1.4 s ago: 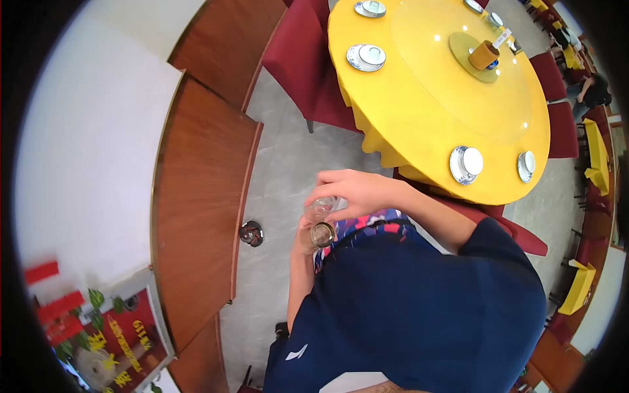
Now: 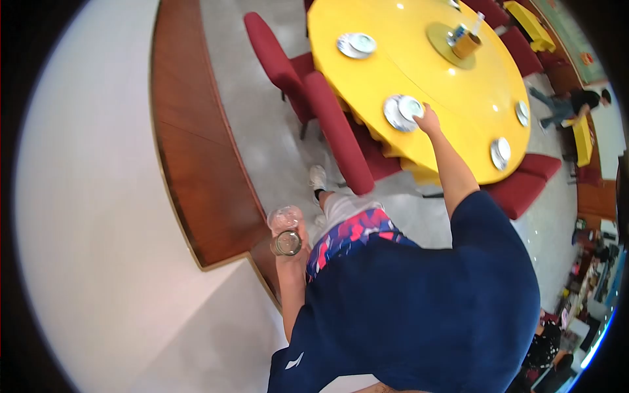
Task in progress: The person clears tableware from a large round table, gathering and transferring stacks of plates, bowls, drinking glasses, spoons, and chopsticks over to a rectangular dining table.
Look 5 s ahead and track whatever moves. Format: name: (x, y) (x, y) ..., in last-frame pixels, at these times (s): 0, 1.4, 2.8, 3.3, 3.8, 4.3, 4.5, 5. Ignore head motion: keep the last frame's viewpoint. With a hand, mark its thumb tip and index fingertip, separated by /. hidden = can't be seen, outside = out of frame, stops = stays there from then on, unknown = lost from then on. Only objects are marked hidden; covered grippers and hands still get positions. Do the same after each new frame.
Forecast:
brownish drinking glass: (287, 244) (188, 38) outside outside outside outside outside outside
clear drinking glass: (285, 220) (202, 25) outside outside outside outside outside outside
greenish drinking glass: (414, 109) (221, 32) outside outside outside outside outside outside
greenish drinking glass: (364, 42) (364, 42) (364, 60) outside outside outside outside outside
left hand: (281, 229)/(293, 219) (195, 26)/(213, 26) outside outside outside outside outside outside
right hand: (413, 117)/(424, 103) (206, 29)/(218, 15) (356, 39)/(365, 38) outside outside outside outside outside

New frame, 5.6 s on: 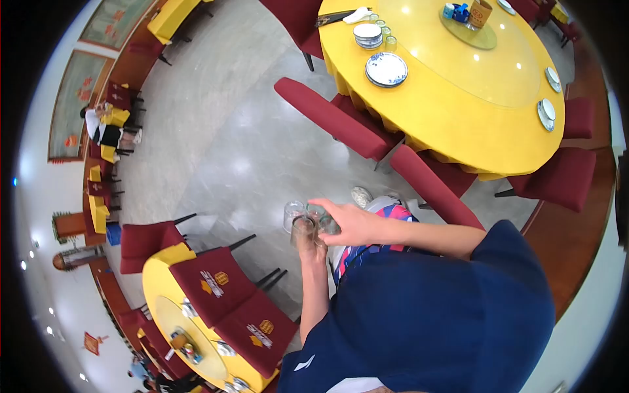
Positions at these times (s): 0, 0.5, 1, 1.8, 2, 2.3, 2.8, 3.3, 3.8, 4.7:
brownish drinking glass: (303, 230) (262, 132) (227, 78) (276, 18) (293, 10) (308, 5) (319, 0) outside outside (405, 43)
clear drinking glass: (294, 213) (265, 116) (274, 64) (287, 15) (306, 7) (321, 1) (349, 9) (369, 24) stops
greenish drinking glass: (314, 210) (279, 119) (238, 73) (285, 22) (299, 14) (310, 8) (314, 1) outside outside (317, 12)
greenish drinking glass: (328, 225) (279, 117) (257, 45) (364, 21) stops
left hand: (301, 220)/(305, 209) (261, 123)/(277, 119) (228, 74)/(235, 71) (280, 15)/(285, 18) (298, 6)/(304, 11) (314, 2)/(320, 9) outside/(323, 3) outside outside/(328, 3) (314, 9)/(325, 18)
right hand: (325, 237)/(315, 202) (274, 121)/(278, 99) (248, 47)/(255, 40) (360, 20)/(367, 16) (336, 7)/(347, 3) outside/(326, 0) (344, 10)/(356, 10) (362, 26)/(367, 25) outside (399, 45)/(411, 44)

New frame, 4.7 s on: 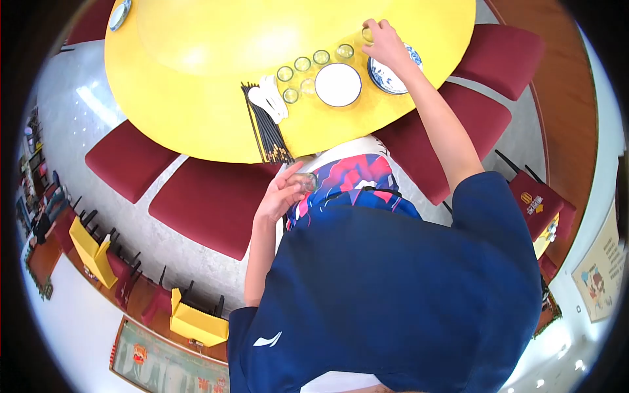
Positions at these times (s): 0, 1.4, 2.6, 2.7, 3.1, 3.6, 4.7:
greenish drinking glass: (304, 183) (364, 116) (297, 122) (297, 122) (297, 122) (297, 122) hidden
left hand: (303, 190)/(303, 164) (290, 116)/(301, 111) (248, 248)/(253, 247) (247, 254)/(253, 258) (240, 261)/(247, 265) (249, 273)/(257, 279) (204, 311)/(206, 313)
right hand: (367, 44)/(368, 26) (364, 123)/(358, 107) (329, 178)/(328, 170) (334, 189)/(339, 184) (322, 167)/(330, 164) (253, 235)/(269, 233) (153, 261)/(161, 261)

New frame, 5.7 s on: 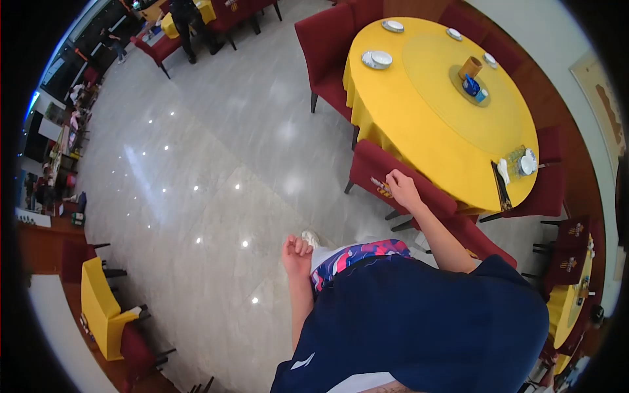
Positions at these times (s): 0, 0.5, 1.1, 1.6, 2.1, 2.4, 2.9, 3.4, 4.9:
white bowl with blue rim: (381, 59) (381, 59) (383, 65) (366, 44) (265, 14) (264, 7) outside outside outside
white bowl with blue rim: (394, 25) (394, 25) (394, 25) (394, 25) (394, 25) (394, 25) (394, 29) (397, 16) outside
left hand: (287, 238)/(292, 242) (242, 153)/(246, 159) (269, 60)/(272, 63) (266, 28)/(271, 32) outside/(271, 2) outside outside outside outside
right hand: (389, 176)/(390, 180) (370, 119)/(369, 127) (382, 61)/(376, 67) (363, 40)/(358, 46) (270, 5)/(269, 13) outside (391, 26)/(385, 29) (391, 18)/(388, 17) (440, 15)/(435, 18)

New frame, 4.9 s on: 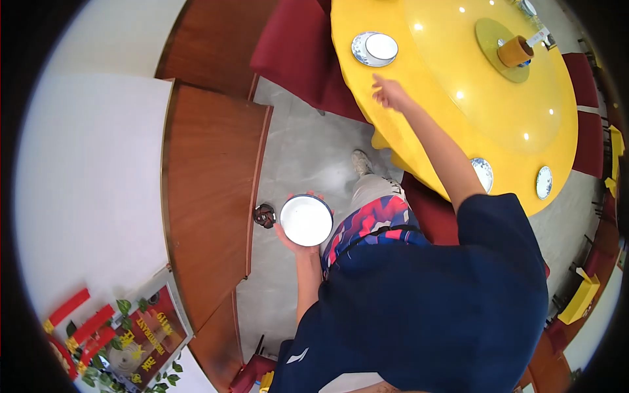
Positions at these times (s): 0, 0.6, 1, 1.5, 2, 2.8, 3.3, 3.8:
white bowl with blue rim: (306, 224) (239, 136) (200, 84) (182, 64) (206, 5) outside outside outside
white bowl with blue rim: (306, 220) (235, 128) (196, 79) (179, 61) (207, 1) outside outside outside
white bowl with blue rim: (381, 47) (380, 44) (255, 16) (175, 56) outside outside (398, 32) (395, 38)
white bowl with blue rim: outside outside outside outside outside outside (393, 29) (392, 32)
left hand: (273, 224)/(292, 194) (212, 129)/(235, 111) (184, 76)/(207, 67) (166, 62)/(183, 53) (194, 0)/outside outside outside outside
right hand: (373, 74)/(372, 87) (387, 54)/(383, 58) (266, 24)/(265, 35) (181, 48)/(190, 54) outside (383, 6)/(376, 9) (393, 38)/(391, 42) (389, 43)/(391, 43)

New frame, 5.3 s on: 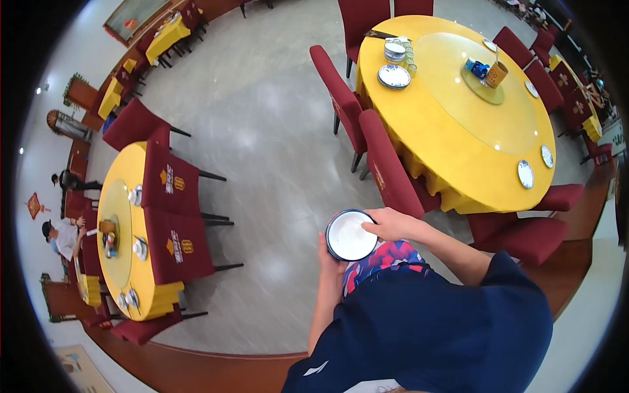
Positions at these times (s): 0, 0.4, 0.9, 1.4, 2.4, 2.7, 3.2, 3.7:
white bowl with blue rim: (351, 238) (298, 170) (269, 82) (262, 41) (353, 30) (365, 36) (370, 43) (371, 45)
white bowl with blue rim: (351, 237) (299, 170) (270, 81) (262, 41) (354, 30) (365, 36) (370, 43) (371, 45)
white bowl with blue rim: (351, 235) (299, 168) (271, 80) (263, 40) (355, 30) (366, 36) (371, 43) (372, 45)
white bowl with blue rim: (351, 236) (299, 168) (270, 80) (261, 37) (354, 27) (366, 33) (371, 41) (371, 43)
left hand: (316, 232)/(338, 219) (274, 165)/(296, 161) (254, 78)/(271, 78) (256, 35)/(269, 37) (360, 24)/(362, 30) (374, 29)/(374, 35) (371, 37)/(379, 40) (372, 39)/(376, 43)
right hand: (364, 226)/(361, 222) (312, 158)/(310, 150) (279, 70)/(282, 71) (265, 34)/(272, 36) (353, 30)/(362, 36) (363, 36)/(369, 43) (368, 44)/(371, 51) (369, 45)/(366, 51)

